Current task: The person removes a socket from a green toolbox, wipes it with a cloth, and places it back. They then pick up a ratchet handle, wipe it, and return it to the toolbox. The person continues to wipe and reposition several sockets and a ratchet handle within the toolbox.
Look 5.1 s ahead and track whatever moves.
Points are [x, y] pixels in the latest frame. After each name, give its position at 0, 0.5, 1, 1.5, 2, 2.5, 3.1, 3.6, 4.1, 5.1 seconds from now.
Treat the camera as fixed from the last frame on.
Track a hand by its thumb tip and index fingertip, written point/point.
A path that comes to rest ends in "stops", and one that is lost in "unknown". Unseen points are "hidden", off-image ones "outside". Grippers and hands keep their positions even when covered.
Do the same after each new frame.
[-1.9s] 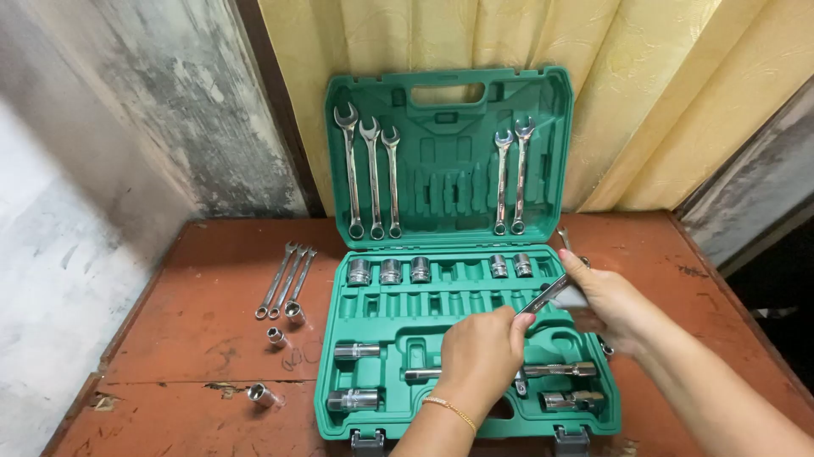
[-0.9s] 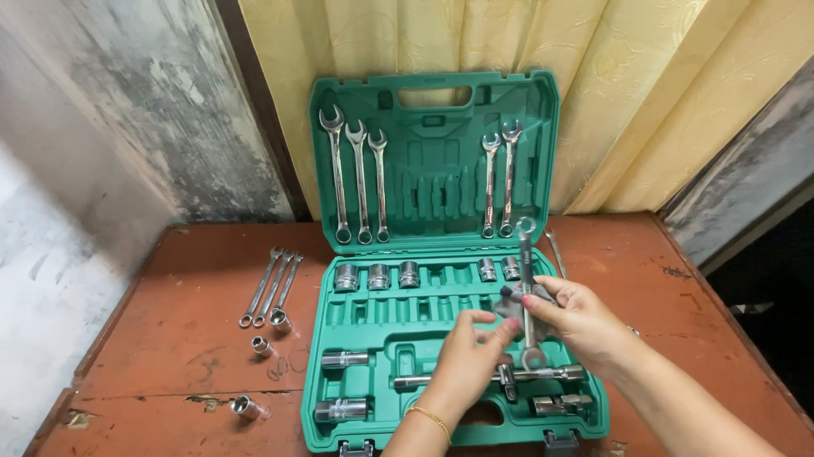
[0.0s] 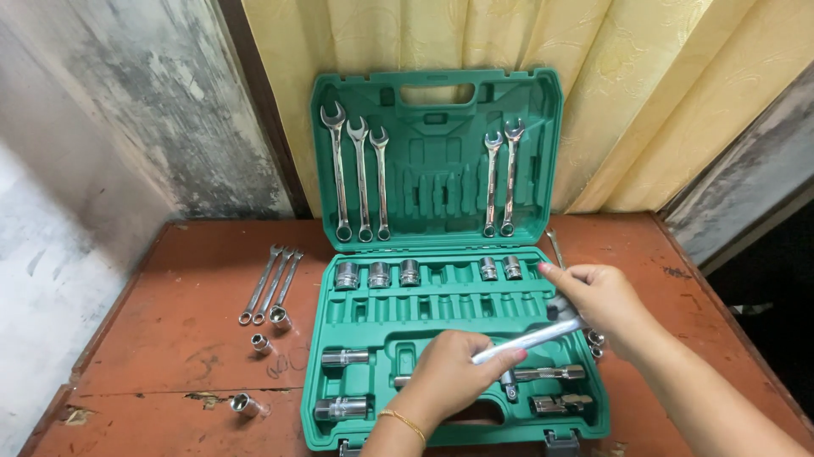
silver combination wrench: [524, 341] [550, 324] [535, 296] [522, 299] [491, 339] [487, 326] [547, 338] [553, 301] [494, 327] [488, 329]
gray cloth with black trim: [560, 315] [566, 272] [529, 281] [520, 319] [524, 386] [553, 356] [558, 281] [531, 327] [522, 381] [542, 324]
left hand: [522, 353]/[487, 382] [524, 338]/[492, 390] [516, 311]/[495, 367] [446, 281]/[468, 288] [496, 298]/[457, 331] [460, 289]/[440, 330] [515, 351]/[514, 384] [516, 315]/[536, 350] [491, 298]/[466, 324] [459, 306]/[433, 357]
right hand: [541, 265]/[561, 295] [577, 224]/[567, 256] [576, 240]/[519, 265] [507, 289]/[506, 306] [472, 345]/[532, 359] [506, 332]/[546, 341] [579, 226]/[576, 269] [525, 253]/[538, 295] [489, 338]/[522, 354] [511, 335]/[538, 325]

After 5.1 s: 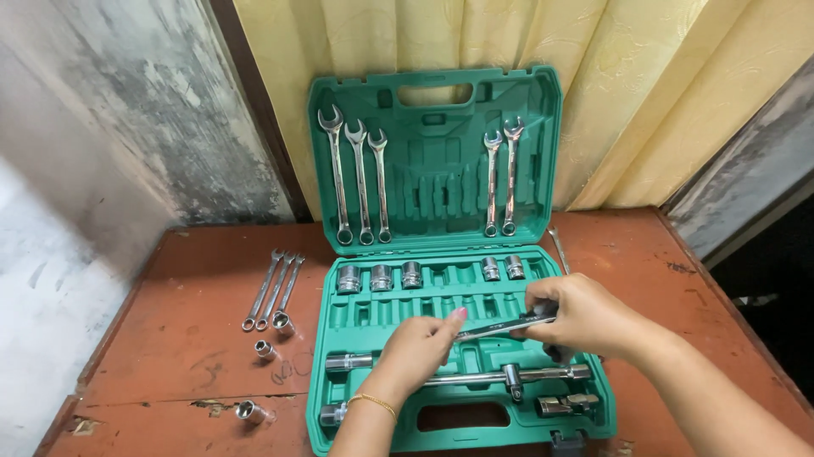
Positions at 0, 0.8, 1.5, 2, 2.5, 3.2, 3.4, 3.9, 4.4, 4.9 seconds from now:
silver combination wrench: [493, 330] [521, 286] [525, 313] [484, 347] [484, 337] [505, 345] [504, 326] [498, 308] [491, 320] [478, 322]
gray cloth with black trim: [547, 324] [548, 293] [515, 312] [504, 374] [540, 354] [555, 333] [529, 317] [490, 316] [515, 345] [534, 346]
left hand: [464, 308]/[439, 360] [506, 305]/[510, 356] [456, 308]/[475, 316] [488, 318]/[454, 347] [448, 293]/[427, 335] [479, 355]/[461, 389] [484, 346]/[477, 383] [489, 331]/[504, 356] [435, 280]/[428, 258] [455, 299]/[428, 321]
right hand: [516, 335]/[543, 325] [543, 257]/[523, 262] [519, 298]/[511, 282] [488, 356]/[491, 361] [533, 348]/[515, 336] [535, 319]/[544, 321] [528, 290]/[522, 306] [487, 304]/[481, 294] [494, 323]/[495, 332] [518, 333]/[509, 335]

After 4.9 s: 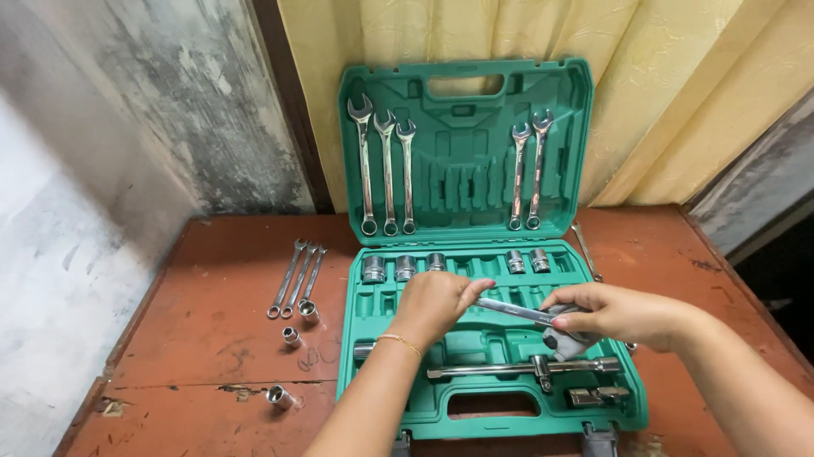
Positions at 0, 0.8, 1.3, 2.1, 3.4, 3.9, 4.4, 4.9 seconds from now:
silver combination wrench: [511, 310] [530, 276] [557, 260] [561, 267] [508, 287] [513, 256] [529, 257] [530, 276]
gray cloth with black trim: [568, 334] [523, 286] [545, 270] [588, 223] [567, 271] [532, 256] [531, 276] [624, 243]
left hand: [490, 285]/[460, 308] [515, 307]/[514, 327] [532, 292]/[542, 313] [534, 300]/[533, 333] [489, 286]/[481, 297] [493, 272]/[503, 297] [506, 287]/[516, 307] [494, 308]/[507, 318]
right hand: [553, 321]/[542, 324] [525, 294]/[523, 283] [555, 277]/[555, 266] [611, 228]/[590, 199] [538, 292]/[545, 264] [532, 268]/[536, 238] [532, 280]/[524, 273] [614, 241]/[617, 230]

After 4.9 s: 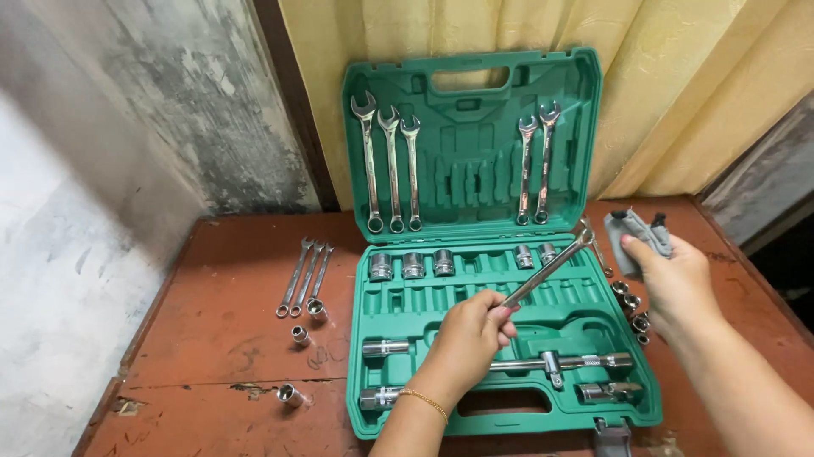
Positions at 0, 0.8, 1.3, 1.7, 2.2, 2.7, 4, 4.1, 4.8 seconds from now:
silver combination wrench: [539, 277] [552, 283] [537, 279] [534, 281] [551, 268] [569, 257] [513, 301] [513, 285] [539, 291]
gray cloth with black trim: [636, 240] [607, 246] [534, 299] [556, 269] [637, 239] [554, 266] [580, 263] [564, 258] [579, 257]
left hand: [502, 309]/[515, 320] [524, 303]/[538, 325] [508, 301]/[523, 318] [516, 293]/[520, 320] [515, 292]/[530, 319] [533, 285]/[544, 313] [489, 304]/[480, 343] [500, 293]/[495, 317] [524, 303]/[529, 336]
right hand: [625, 239]/[629, 227] [596, 240]/[604, 251] [533, 304]/[534, 310] [548, 276]/[555, 284] [628, 240]/[626, 240] [574, 260]/[547, 269] [570, 269]/[570, 262] [558, 261]/[561, 248] [570, 258]/[575, 247]

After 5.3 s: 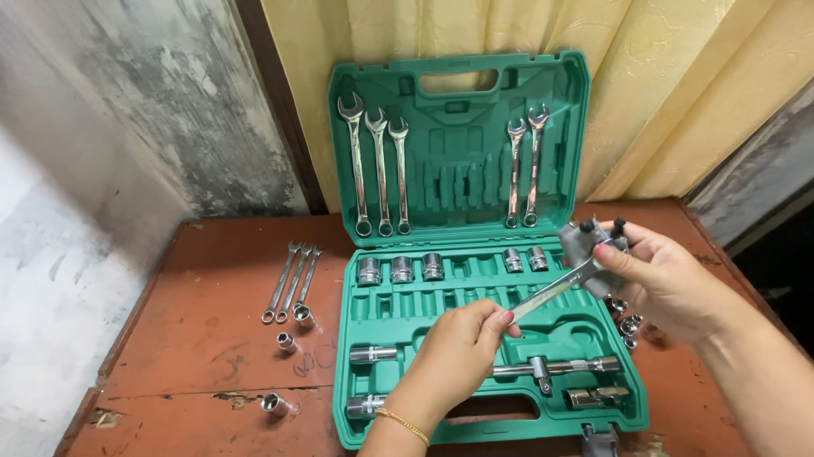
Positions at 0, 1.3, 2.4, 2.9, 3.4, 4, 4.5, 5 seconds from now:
silver combination wrench: [544, 296] [525, 285] [535, 302] [528, 293] [524, 288] [529, 288] [533, 295] [534, 305]
gray cloth with black trim: [593, 253] [574, 257] [579, 261] [575, 261] [573, 260] [577, 258] [575, 261] [574, 269]
left hand: [506, 311]/[516, 342] [510, 302]/[520, 324] [520, 313]/[526, 335] [513, 304]/[525, 326] [510, 301]/[519, 322] [516, 302]/[524, 325] [521, 309]/[524, 338] [522, 318]/[526, 342]
right hand: [599, 253]/[580, 234] [573, 255]/[568, 253] [573, 261]/[565, 254] [571, 259]/[564, 252] [569, 258]/[559, 247] [576, 257]/[572, 254] [572, 260]/[567, 258] [569, 267]/[564, 264]

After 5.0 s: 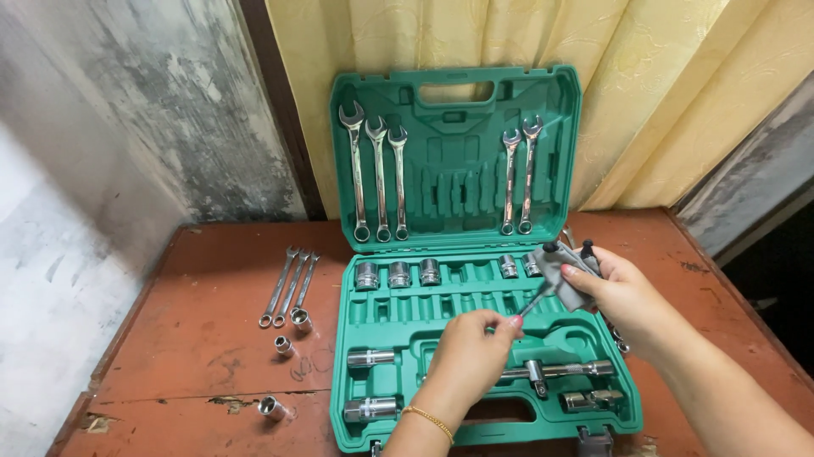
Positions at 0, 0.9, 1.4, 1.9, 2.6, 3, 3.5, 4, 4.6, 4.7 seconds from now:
silver combination wrench: [529, 306] [511, 322] [531, 315] [536, 299] [525, 305] [525, 314] [536, 316] [532, 304] [546, 316] [532, 304]
gray cloth with black trim: [567, 272] [533, 298] [583, 261] [578, 263] [570, 277] [568, 285] [575, 278] stops
left hand: [517, 318]/[521, 341] [517, 323]/[520, 332] [523, 331]/[524, 327] [520, 312]/[525, 319] [511, 315]/[515, 325] [511, 320]/[515, 337] [520, 321]/[523, 338] [516, 311]/[522, 325] [531, 320]/[536, 337] [517, 313]/[522, 326]
right hand: [563, 270]/[558, 267] [524, 300]/[535, 301] [579, 256]/[582, 271] [579, 259]/[564, 260] [563, 272]/[565, 284] [561, 279]/[553, 283] [570, 267]/[585, 287] [574, 270]/[577, 282] [574, 268]/[595, 283] [573, 269]/[580, 281]

